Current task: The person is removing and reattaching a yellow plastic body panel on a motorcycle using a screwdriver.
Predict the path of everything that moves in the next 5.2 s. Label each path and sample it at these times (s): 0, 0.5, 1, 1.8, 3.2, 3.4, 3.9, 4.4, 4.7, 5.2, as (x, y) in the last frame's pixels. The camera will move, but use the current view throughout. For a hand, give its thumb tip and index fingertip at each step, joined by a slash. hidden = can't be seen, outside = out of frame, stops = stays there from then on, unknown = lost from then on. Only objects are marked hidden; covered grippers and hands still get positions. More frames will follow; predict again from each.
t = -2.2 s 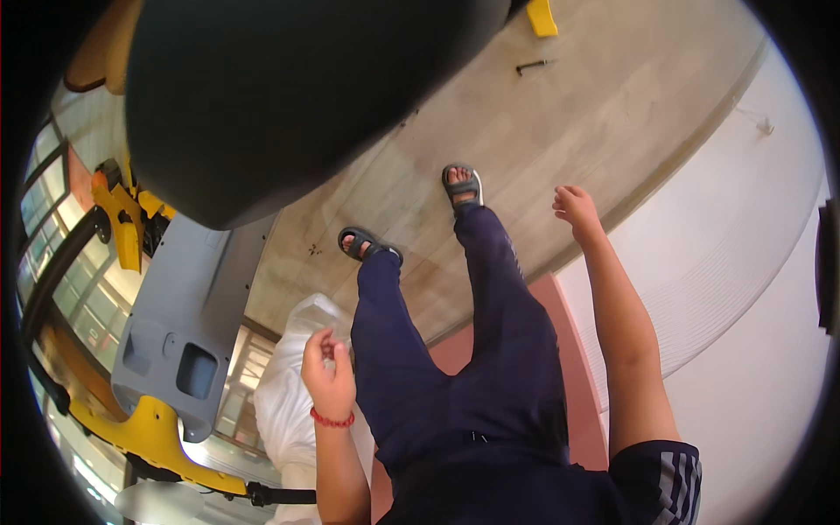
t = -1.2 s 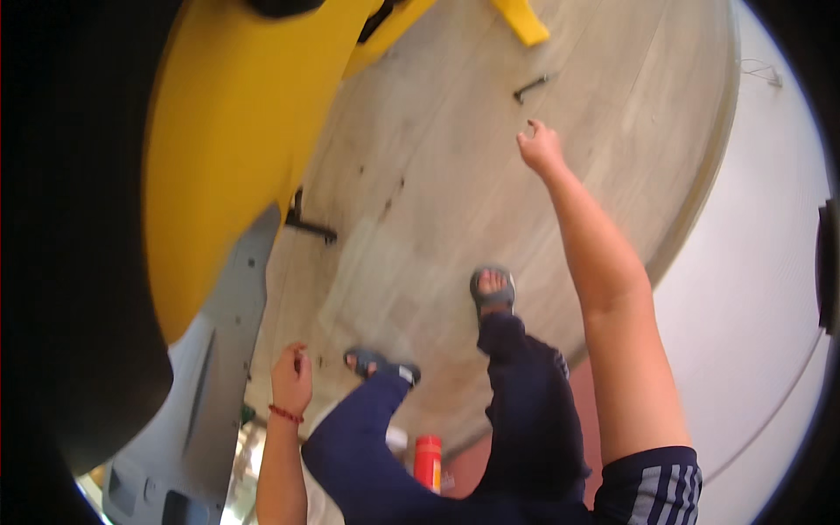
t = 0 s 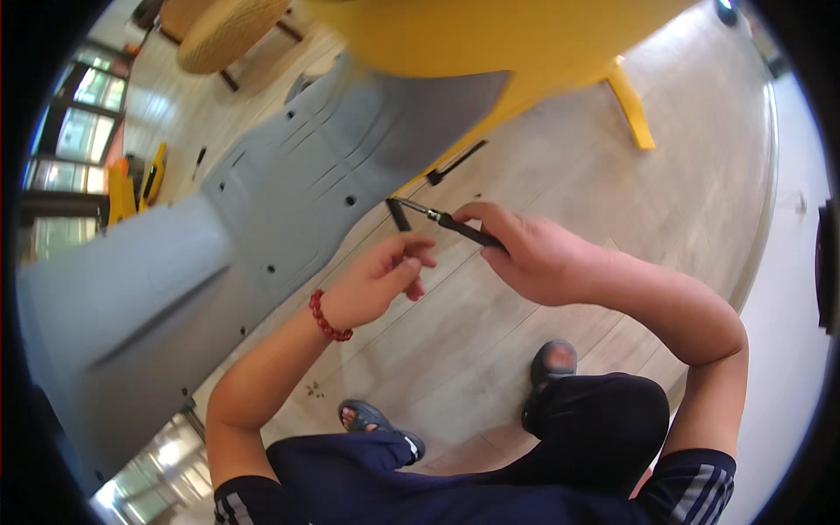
black L-handled screwdriver: (466, 231) (338, 201) (353, 197) (355, 193) (342, 197) (344, 202) (331, 212) (330, 200) (340, 205) (329, 192)
left hand: (415, 264)/(431, 246) (413, 187)/(434, 178) (375, 185)/(386, 171) (366, 184)/(380, 176) (351, 180)/(362, 173) (356, 186)/(363, 182) (351, 177)/(357, 177) (352, 180)/(356, 172) (360, 184)/(364, 177) (353, 179)/(354, 174)
right hand: (492, 254)/(469, 222) (376, 177)/(380, 164) (380, 178)/(385, 170) (380, 168)/(397, 157) (364, 177)/(361, 164) (364, 182)/(359, 159) (334, 200)/(330, 176) (343, 195)/(336, 173) (359, 188)/(348, 176) (367, 184)/(351, 181)

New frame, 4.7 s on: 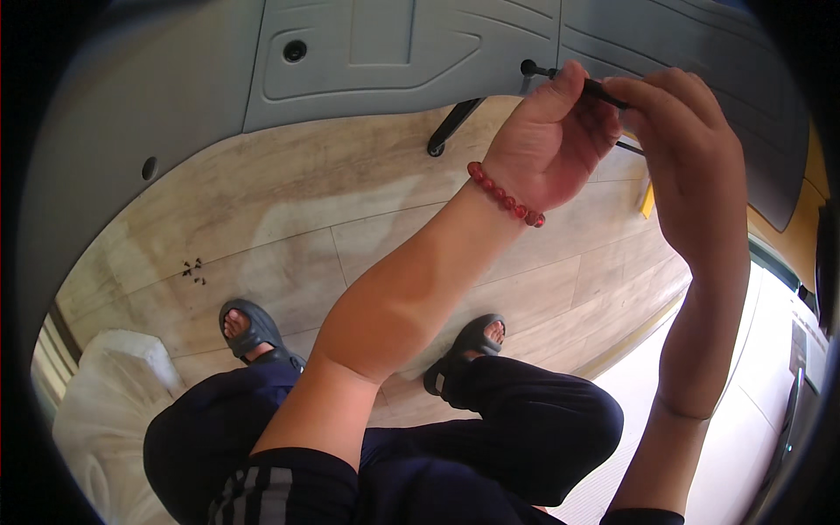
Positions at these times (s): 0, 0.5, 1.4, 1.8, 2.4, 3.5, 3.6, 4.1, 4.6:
black L-handled screwdriver: (595, 89) (604, 64) (604, 88) (601, 83) (608, 78) (601, 85) (612, 89) (611, 82) (616, 108)
left hand: (565, 69)/(588, 74) (572, 58)/(576, 56) (561, 63)/(577, 63) (565, 55)/(574, 56) (550, 49)/(576, 60) (552, 52)/(571, 54) (558, 54)/(575, 56) (566, 64)/(579, 65) (579, 84)/(586, 81)
right hand: (629, 103)/(612, 69) (636, 109)/(609, 75) (649, 105)/(638, 63) (616, 84)/(616, 34) (654, 109)/(647, 80) (643, 97)/(637, 49) (651, 93)/(651, 58) (649, 111)/(645, 78) (659, 147)/(648, 110)

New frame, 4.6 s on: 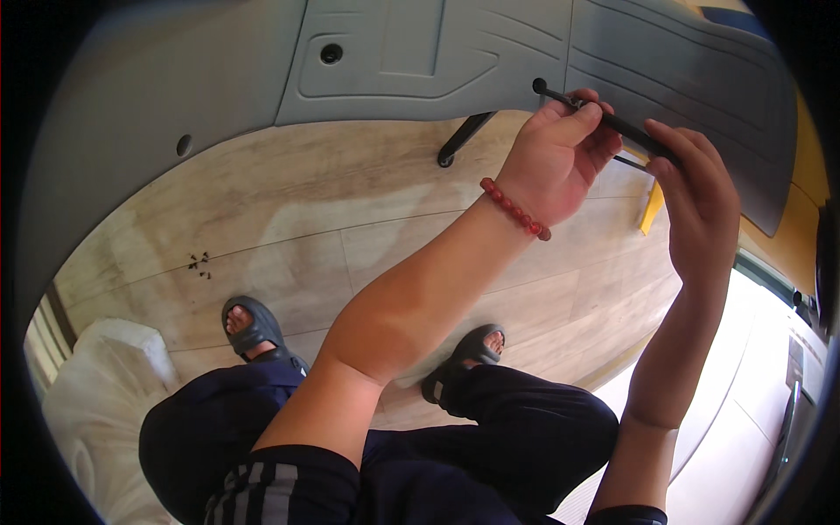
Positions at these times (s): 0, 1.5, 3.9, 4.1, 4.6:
black L-handled screwdriver: (617, 125) (425, 15) hidden hidden hidden
left hand: (584, 102)/(591, 100) (371, 30)/(390, 13) (328, 16)/(318, 4) (360, 7)/outside (350, 22)/outside
right hand: (655, 160)/(647, 126) (486, 24)/outside unknown

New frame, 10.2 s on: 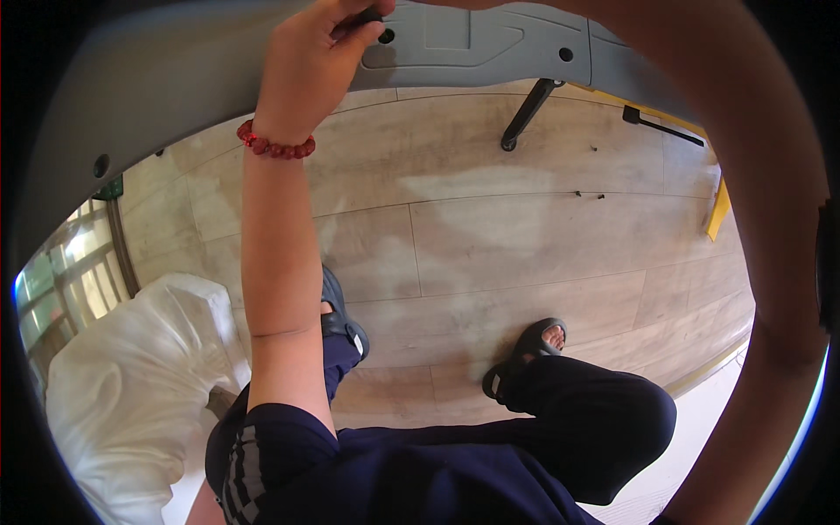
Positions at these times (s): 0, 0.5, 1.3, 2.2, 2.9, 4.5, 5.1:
black L-handled screwdriver: (365, 17) (362, 11) (332, 21) hidden hidden (623, 225) (631, 228)
left hand: (374, 27)/(376, 13) (380, 11)/outside (351, 16)/outside (391, 10)/outside (366, 21)/outside (370, 62)/(461, 1) (335, 62)/outside
right hand: (398, 18)/outside (409, 18)/outside (420, 17)/outside (429, 15)/outside (431, 1)/outside (618, 247)/(619, 243) (690, 231)/(700, 234)

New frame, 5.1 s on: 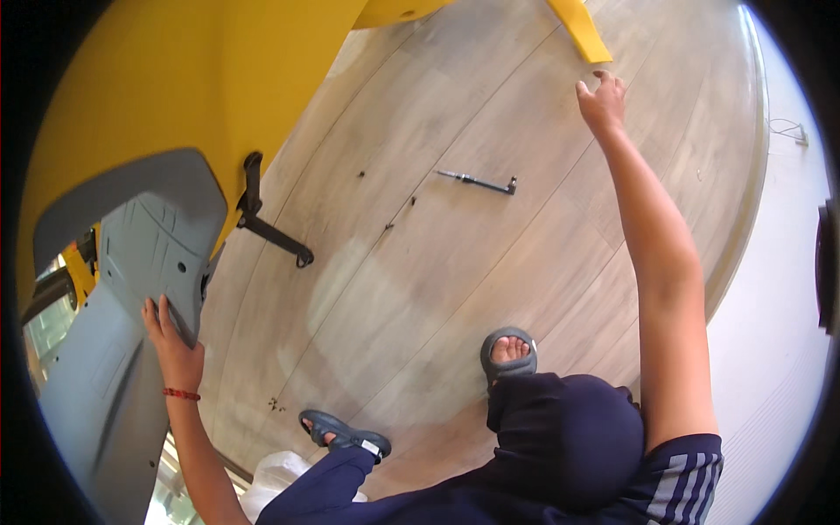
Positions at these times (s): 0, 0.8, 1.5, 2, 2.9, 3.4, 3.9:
curved yellow plastic body panel: (575, 22) (561, 9) (576, 151) (398, 333) (260, 362) (280, 317) (315, 324)
left hand: (185, 342)/(159, 295) (191, 370)/(167, 340) (332, 270)/(325, 223) (305, 314)/(314, 281) (235, 372)/(234, 352) (212, 347)/(218, 332) (195, 336)/(204, 328)
right hand: (575, 83)/(592, 70) (565, 74)/(588, 72) (606, 297)/(641, 253) (596, 305)/(599, 264) (309, 318)/(285, 293) (313, 288)/(291, 265) (284, 302)/(286, 279)

